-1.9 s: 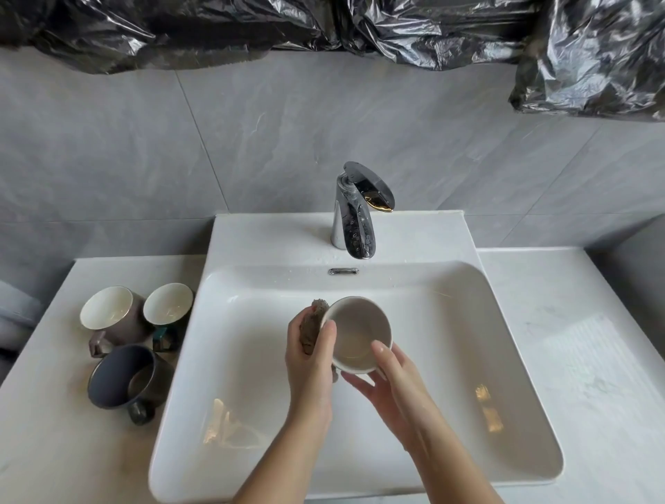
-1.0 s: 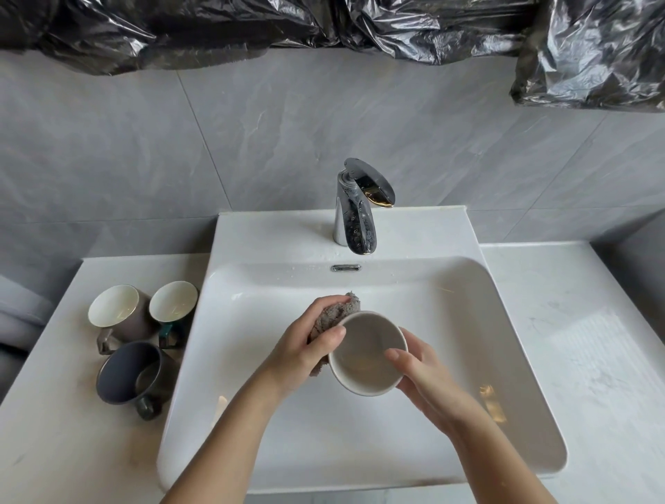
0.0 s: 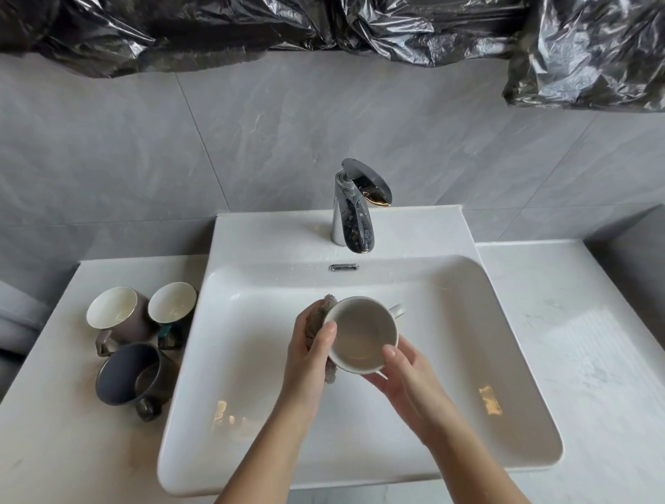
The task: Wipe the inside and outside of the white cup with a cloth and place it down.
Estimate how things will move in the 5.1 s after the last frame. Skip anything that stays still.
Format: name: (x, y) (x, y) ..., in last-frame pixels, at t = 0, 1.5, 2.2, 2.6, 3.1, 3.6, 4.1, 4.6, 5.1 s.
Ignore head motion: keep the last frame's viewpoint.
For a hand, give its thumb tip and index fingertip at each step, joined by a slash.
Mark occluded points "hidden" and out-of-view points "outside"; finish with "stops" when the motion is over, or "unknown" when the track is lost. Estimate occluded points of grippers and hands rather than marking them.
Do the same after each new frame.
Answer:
white cup: (361, 335) (360, 356) (365, 361) (383, 363) (378, 370) (374, 365) (376, 365) (365, 396) (364, 395)
gray cloth: (320, 327) (321, 325) (321, 329) (320, 337) (312, 322) (331, 331) (315, 315) (345, 332) (349, 337)
left hand: (340, 326)/(338, 303) (343, 335)/(340, 307) (332, 321)/(338, 308) (331, 331)/(333, 318) (310, 304)/(320, 291) (341, 324)/(345, 313) (323, 308)/(322, 299) (351, 323)/(354, 319) (354, 331)/(358, 327)
right hand: (372, 348)/(357, 325) (380, 362)/(363, 336) (387, 365)/(364, 334) (405, 358)/(370, 336) (400, 362)/(364, 350) (398, 359)/(376, 333) (398, 366)/(383, 331) (385, 382)/(364, 356) (383, 373)/(356, 360)

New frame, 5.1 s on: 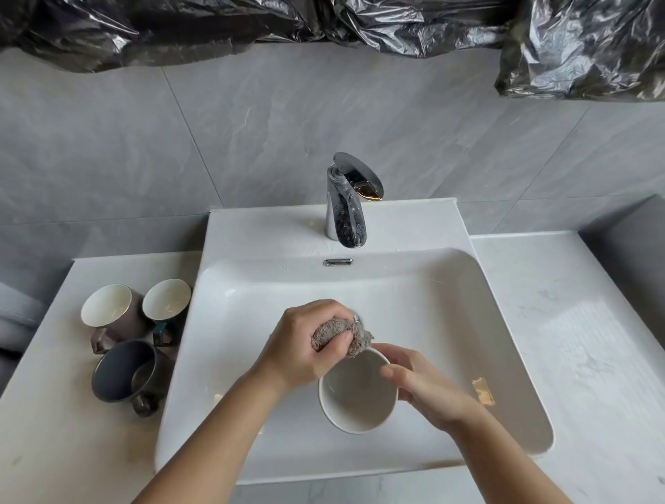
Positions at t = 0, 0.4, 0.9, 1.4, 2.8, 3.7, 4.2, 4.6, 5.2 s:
white cup: (357, 391) (361, 387) (366, 381) (372, 340) (368, 323) (375, 335) (326, 361) (307, 383) (289, 374)
gray cloth: (342, 334) (328, 330) (336, 325) (326, 367) (330, 328) (257, 363) (140, 438) (167, 460) (151, 466)
left hand: (347, 327)/(351, 323) (331, 306)/(338, 319) (335, 296)/(339, 313) (326, 311)/(349, 331) (322, 286)/(340, 304) (258, 373)/(256, 334) (145, 460)/(134, 420) (186, 477)/(184, 431) (210, 385)/(217, 361)
right hand: (376, 369)/(350, 356) (379, 366)/(346, 364) (381, 362)/(349, 359) (400, 332)/(361, 325) (375, 332)/(383, 298) (390, 320)/(378, 320) (321, 375)/(344, 316) (294, 405)/(317, 336) (282, 412)/(278, 331)

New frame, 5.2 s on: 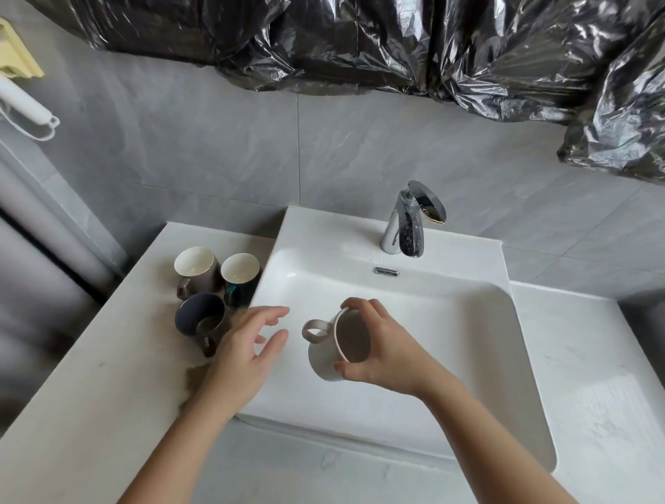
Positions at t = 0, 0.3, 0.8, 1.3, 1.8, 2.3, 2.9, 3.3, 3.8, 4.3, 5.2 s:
white cup: (338, 343) (306, 339) (184, 288) (146, 295) (156, 320) (161, 323) (171, 328) stops
brown mug with white interior: (197, 270) (197, 270) (197, 270) (197, 270) (197, 270) (197, 270) (199, 268) (206, 263) (227, 233) (231, 230) (219, 222)
dark green mug with white interior: (240, 276) (240, 276) (240, 276) (240, 276) (240, 276) (240, 276) (234, 272) (240, 270) (255, 242) (257, 237) (263, 235)
left hand: (287, 328)/(293, 313) (286, 319)/(268, 344) (129, 286)/(133, 311) (104, 307)/(111, 331) (131, 347)/(133, 351) (139, 349)/(142, 352) (201, 277)/(188, 239) (204, 272)/(210, 241) (225, 242)/(230, 216) (232, 242)/(224, 217) (217, 252)/(207, 224)
right hand: (333, 366)/(340, 305) (299, 361)/(295, 297) (169, 321)/(177, 245) (139, 318)/(150, 260) (157, 337)/(156, 289) (165, 336)/(163, 288) (224, 281)/(234, 247) (232, 274)/(242, 246) (249, 246)/(258, 221) (258, 237)/(266, 221) (234, 250)/(240, 236)

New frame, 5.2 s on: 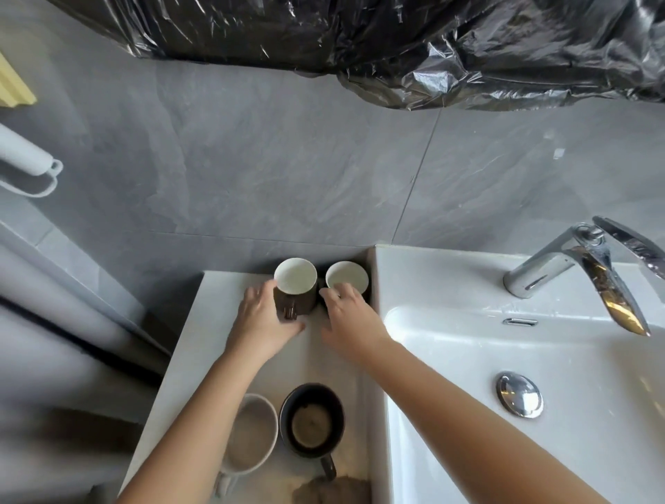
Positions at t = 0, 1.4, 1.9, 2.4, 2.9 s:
white cup: (250, 434) (203, 310) (209, 284) (208, 276) (203, 275)
dark blue mug: (312, 422) (232, 307) (237, 284) (237, 279) (238, 277)
left hand: (302, 322)/(279, 282) (207, 325)/(204, 275) (212, 296)/(197, 249) (213, 290)/(190, 241) (214, 292)/(181, 266)
right hand: (326, 318)/(324, 293) (234, 328)/(239, 286) (237, 301)/(246, 269) (229, 293)/(252, 262) (236, 288)/(252, 258)

